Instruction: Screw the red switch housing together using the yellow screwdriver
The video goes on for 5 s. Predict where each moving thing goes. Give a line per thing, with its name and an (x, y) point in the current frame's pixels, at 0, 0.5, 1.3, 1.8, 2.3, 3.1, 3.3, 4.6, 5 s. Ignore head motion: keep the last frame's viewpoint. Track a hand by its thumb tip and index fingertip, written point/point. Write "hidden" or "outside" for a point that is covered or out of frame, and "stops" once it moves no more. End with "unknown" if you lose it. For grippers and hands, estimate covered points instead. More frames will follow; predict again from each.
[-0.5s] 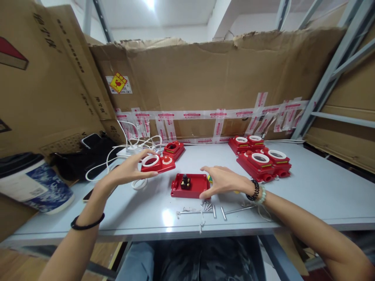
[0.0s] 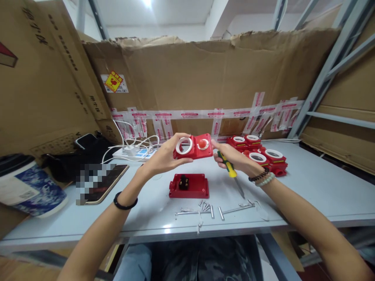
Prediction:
red switch housing cover with button: (193, 147) (221, 165) (213, 169) (203, 164) (202, 152) (197, 158) (204, 151) (189, 172) (198, 161)
yellow and green screwdriver: (229, 168) (242, 186) (233, 192) (226, 173) (220, 158) (217, 162) (221, 157) hidden (218, 164)
white plastic threaded ring: (184, 145) (206, 160) (195, 161) (192, 156) (193, 152) (189, 157) (194, 152) hidden (189, 160)
left hand: (192, 159)/(190, 138) (210, 173)/(218, 151) (197, 177)/(202, 151) (191, 154)/(194, 148) (195, 159)/(197, 137) (183, 147)/(189, 144) (196, 170)/(198, 145) unknown
right hand: (210, 140)/(210, 155) (212, 148)/(206, 156) (208, 145)/(205, 156) (200, 168)/(202, 146) (202, 170)/(203, 141) (201, 173)/(199, 146) (201, 169)/(203, 140) (204, 173)/(185, 167) (199, 180)/(199, 148)

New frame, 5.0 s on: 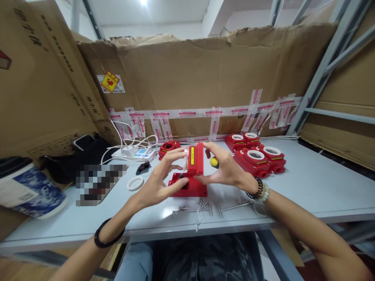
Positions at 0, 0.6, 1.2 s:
yellow and green screwdriver: (214, 162) (213, 164) (226, 174)
white plastic threaded ring: (186, 159) (138, 177) hidden
left hand: (185, 177)/(185, 154) (146, 183)/(144, 170) (173, 180)/(177, 152)
right hand: (197, 178)/(196, 147) (200, 176)/(197, 140) (195, 159)/(185, 158)

